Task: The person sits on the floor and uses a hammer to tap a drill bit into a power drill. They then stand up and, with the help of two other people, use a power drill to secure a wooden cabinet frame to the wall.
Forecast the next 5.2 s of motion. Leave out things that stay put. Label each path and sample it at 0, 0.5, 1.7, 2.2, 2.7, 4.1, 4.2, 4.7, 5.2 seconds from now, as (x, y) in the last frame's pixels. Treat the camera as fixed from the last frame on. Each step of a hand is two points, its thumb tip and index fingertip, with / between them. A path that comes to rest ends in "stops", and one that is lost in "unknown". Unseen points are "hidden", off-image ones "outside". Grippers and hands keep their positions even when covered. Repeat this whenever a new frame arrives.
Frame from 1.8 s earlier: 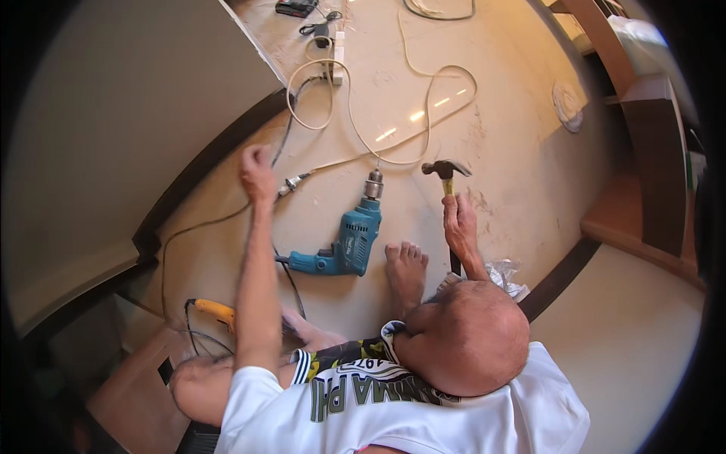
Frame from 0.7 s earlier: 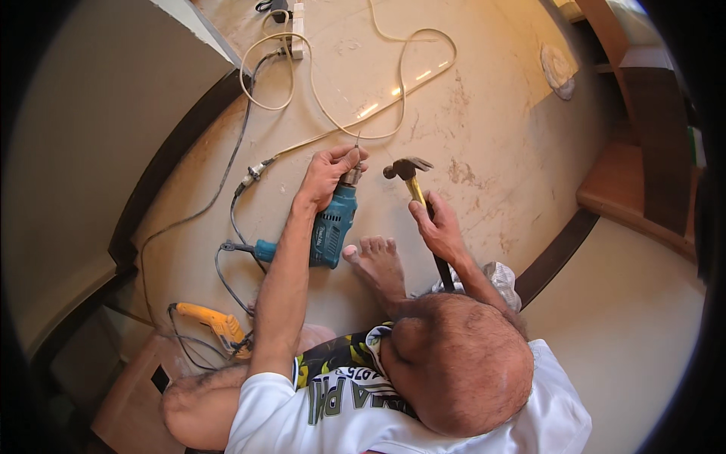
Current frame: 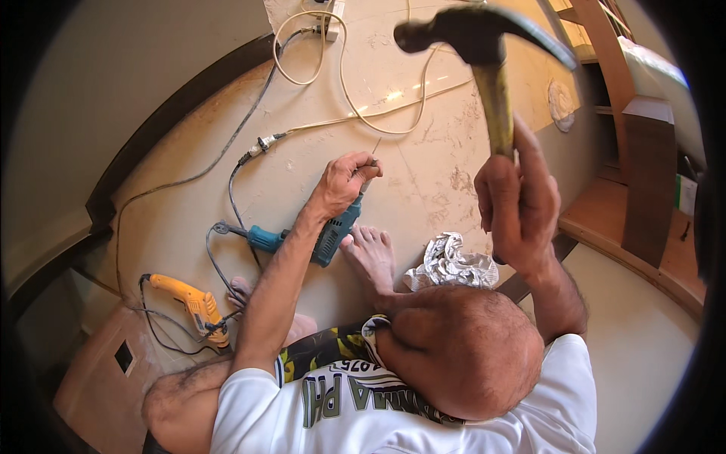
claw hammer with yellow and black handle: (497, 113) (465, 135) (437, 200) (433, 181) (435, 141) (415, 159) (428, 135) (442, 204) (449, 192)
teal corded power drill: (332, 230) (330, 236) (326, 226) (327, 229) (327, 232) (323, 233) (320, 234) (313, 232) (344, 213)
small metal pin: (371, 165) (375, 168) (369, 168) (368, 171) (368, 166) (377, 178) (371, 177) (362, 182) (351, 135)
left hand: (377, 169)/(376, 170) (377, 177)/(378, 177) (363, 163)/(369, 168) (367, 162)/(371, 173) (370, 171)/(373, 179) (373, 187)/(376, 185) (370, 186)/(374, 183) (369, 191)/(367, 196) (359, 141)/(361, 140)
right hand: (475, 166)/(475, 122) (459, 190)/(452, 152) (439, 215)/(434, 208) (435, 197)/(430, 183) (445, 173)/(438, 137) (435, 180)/(423, 151) (441, 174)/(433, 140) (434, 215)/(435, 225) (442, 196)/(443, 205)

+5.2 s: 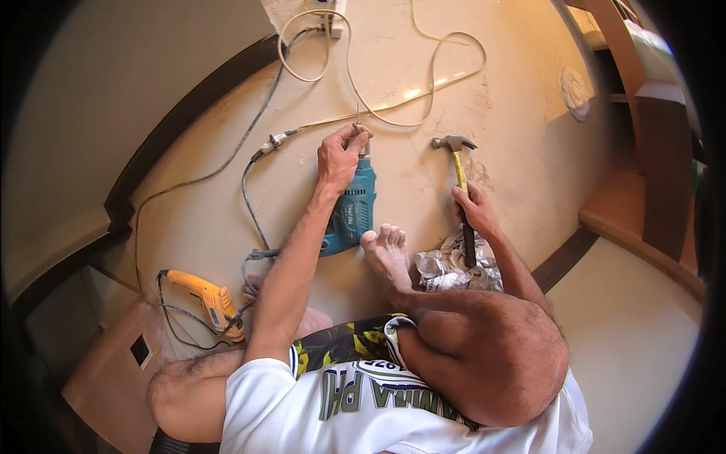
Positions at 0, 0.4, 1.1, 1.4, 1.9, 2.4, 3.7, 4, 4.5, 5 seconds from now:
claw hammer with yellow and black handle: (462, 184) (460, 182) (451, 157) (365, 101) (357, 105) (358, 105) (357, 78) (381, 96) (401, 121) (417, 127)
small metal pin: (357, 131) (367, 131) (352, 128) (355, 125) hidden hidden (356, 130) (357, 128) (359, 133) (339, 119)
left hand: (366, 136)/(368, 135) (365, 134)/(357, 130) (360, 137)/(362, 131) (361, 132)/(365, 127) (354, 129)/(366, 132) (362, 136)/(366, 133) (364, 135)/(363, 132) (364, 132)/(362, 129) (363, 135)/(360, 132) (350, 125)/(354, 127)
right hand: (454, 188)/(456, 198) (452, 188)/(454, 199) (445, 170)/(445, 175) (366, 123)/(375, 118) (356, 123)/(370, 124) (353, 125)/(364, 127) (396, 98)/(363, 74) (418, 124)/(387, 91) (430, 145)/(412, 113) (380, 151)/(400, 129)

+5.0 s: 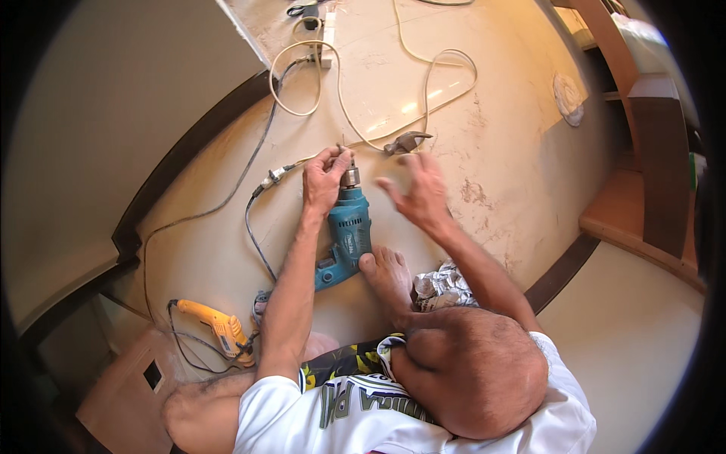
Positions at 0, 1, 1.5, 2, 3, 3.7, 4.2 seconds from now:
claw hammer with yellow and black handle: (415, 154) (427, 173) (402, 135) (339, 108) (412, 136) (437, 182) (437, 182)
small metal pin: (339, 149) (354, 158) (362, 154) (365, 154) (365, 166) (326, 138) hidden
left hand: (351, 155)/(354, 155) (361, 166)/(370, 164) (370, 163)/(374, 159) (375, 163)/(374, 155) (374, 164)/(371, 159) (334, 139)/(325, 137) (359, 136)/(359, 141)
right hand: (380, 180)/(399, 157) (419, 176)/(438, 157) (408, 157)/(413, 146) (400, 123)/(351, 109) (425, 156)/(413, 126) (348, 172)/(373, 171) (353, 172)/(378, 159)

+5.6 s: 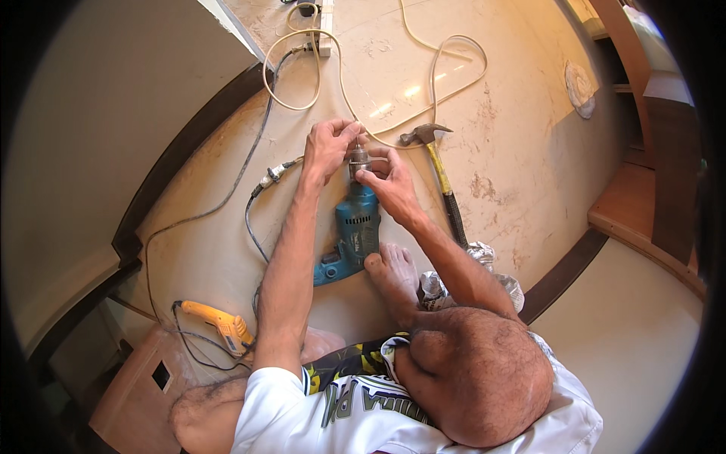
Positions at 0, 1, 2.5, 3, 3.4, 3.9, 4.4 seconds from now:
claw hammer with yellow and black handle: (442, 178) (442, 178) (442, 178) (442, 178) (442, 178) (442, 178) (430, 160)
small metal pin: hidden hidden hidden hidden hidden (336, 158) (319, 136)
left hand: (358, 124)/(361, 130) (356, 126)/(361, 130) (360, 129)/(360, 132) (360, 132)/(357, 132) (362, 152)/(359, 149) (317, 150)/(318, 143) (323, 142)/(317, 136)
right hand: (358, 172)/(369, 154) (348, 174)/(373, 145) (356, 171)/(364, 146) (348, 174)/(373, 145) (357, 169)/(371, 149) (402, 161)/(419, 144) (426, 170)/(437, 165)

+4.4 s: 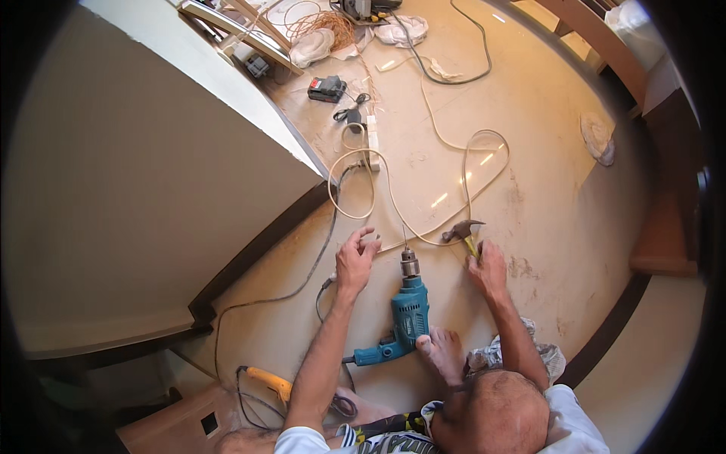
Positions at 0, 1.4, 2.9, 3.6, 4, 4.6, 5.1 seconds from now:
claw hammer with yellow and black handle: (473, 250) (469, 273) (469, 249) (455, 253) (433, 253) (423, 259) (423, 257)
small metal pin: (377, 238) (413, 247) (421, 250) (405, 255) (404, 254) (402, 253) (400, 248)
left hand: (380, 243)/(375, 238) (413, 243)/(416, 244) (415, 254)/(420, 255) (402, 257)/(410, 257) (403, 256)/(410, 255) (394, 247)/(405, 247) (397, 250)/(407, 249)
right hand: (470, 259)/(480, 253) (460, 269)/(468, 263) (471, 257)/(467, 233) (460, 262)/(456, 245) (414, 268)/(421, 248) (393, 278)/(409, 250) (393, 277)/(411, 250)

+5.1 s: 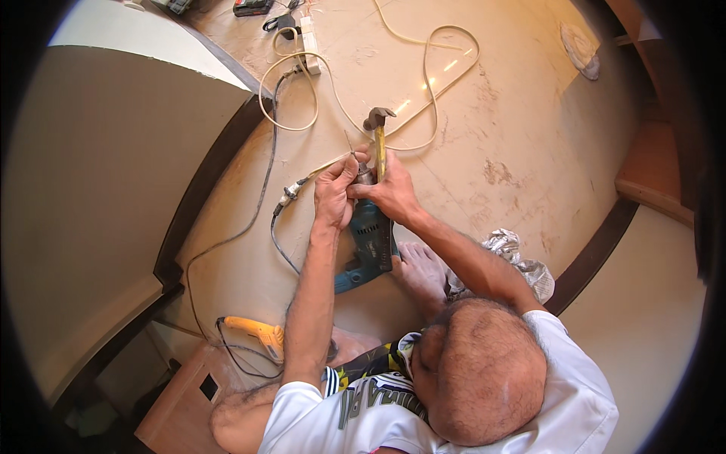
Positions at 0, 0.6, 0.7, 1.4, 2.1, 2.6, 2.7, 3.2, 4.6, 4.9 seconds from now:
claw hammer with yellow and black handle: (381, 165) (420, 159) (418, 156) (427, 155) (431, 136) (411, 160) (390, 171) (382, 170) (419, 164) (421, 165)
small metal pin: (354, 157) (359, 158) (361, 158) (367, 160) (360, 167) (360, 162) (352, 162) (348, 161) (365, 163) (372, 163)
left hand: (350, 160)/(362, 157) (361, 162)/(369, 161) (361, 164)/(367, 163) (369, 166)/(374, 163) (357, 171)/(364, 164) (357, 169)/(369, 165) (347, 168)/(361, 167) (345, 165)/(359, 163) (367, 165)/(373, 165) (366, 166)/(374, 162)
right hand: (349, 191)/(368, 158) (415, 171)/(408, 155) (425, 169)/(417, 148) (442, 156)/(430, 132) (438, 164)/(431, 140) (389, 169)/(397, 150) (369, 187)/(376, 155) (348, 195)/(373, 157) (437, 180)/(425, 146) (442, 175)/(431, 144)

